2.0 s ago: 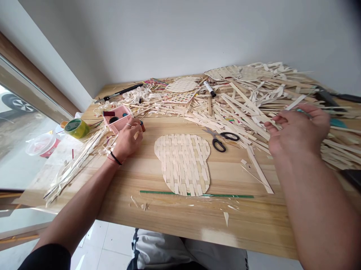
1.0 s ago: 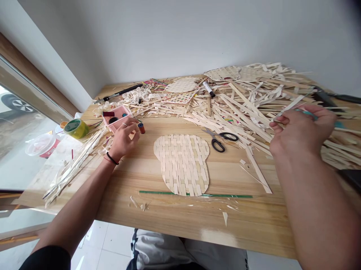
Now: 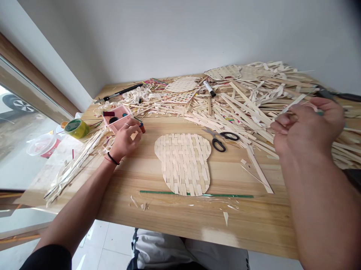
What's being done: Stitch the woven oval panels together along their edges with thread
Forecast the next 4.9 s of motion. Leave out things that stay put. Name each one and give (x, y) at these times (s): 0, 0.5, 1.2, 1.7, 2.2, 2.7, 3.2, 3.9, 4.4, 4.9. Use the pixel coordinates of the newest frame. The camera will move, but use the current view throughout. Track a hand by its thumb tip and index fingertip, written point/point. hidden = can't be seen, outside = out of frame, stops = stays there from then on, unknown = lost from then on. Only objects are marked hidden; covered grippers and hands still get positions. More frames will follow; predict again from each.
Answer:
left hand: (140, 133)/(142, 136) (140, 133)/(141, 136) (138, 132)/(139, 136) (137, 131)/(137, 135) (137, 131)/(137, 135) (138, 132)/(138, 135) (137, 132)/(138, 135) (141, 135)/(140, 138) (143, 134)/(142, 137) (135, 127)/(134, 132)
right hand: (284, 117)/(312, 101) (290, 116)/(327, 103) (297, 116)/(332, 103) (284, 117)/(311, 102) (300, 118)/(328, 102) (305, 121)/(335, 105) (307, 120)/(339, 107) (310, 118)/(356, 105) (304, 118)/(342, 102) (296, 120)/(327, 104)

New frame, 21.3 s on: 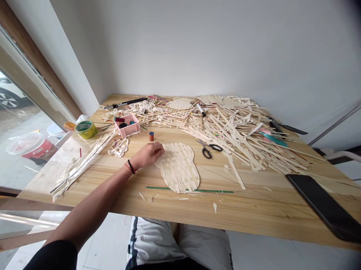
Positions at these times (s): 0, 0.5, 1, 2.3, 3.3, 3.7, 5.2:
black-handled scissors: (208, 148) (208, 148) (208, 148) (209, 148) (162, 141) (154, 139) (153, 139)
length of thin brown thread: (243, 187) (243, 191) (242, 200) (173, 160) hidden hidden hidden
left hand: (162, 151)/(161, 156) (162, 150)/(158, 156) (163, 149)/(159, 156) (150, 133)/(144, 144) (145, 130)/(137, 136) (144, 130)/(136, 136) (141, 129)/(135, 136)

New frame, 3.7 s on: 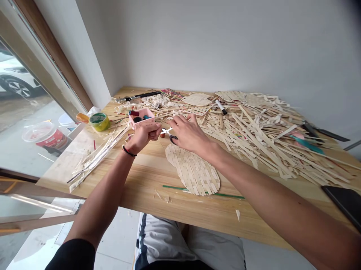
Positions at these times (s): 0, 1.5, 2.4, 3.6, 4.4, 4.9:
black-handled scissors: (171, 136) (170, 135) (170, 133) (189, 136) stops
orange-brown thread spool: (162, 135) (162, 135) (162, 135) (162, 135) (154, 111) hidden
left hand: (163, 125)/(153, 132) (160, 123)/(152, 131) (160, 122)/(152, 130) (160, 122)/(149, 129) (169, 144)/(161, 149) (165, 131)/(161, 139)
right hand: (174, 135)/(167, 125) (173, 136)/(166, 124) (177, 131)/(168, 124) (191, 134)/(190, 136) (150, 113)/(149, 112) (156, 120)/(157, 130)

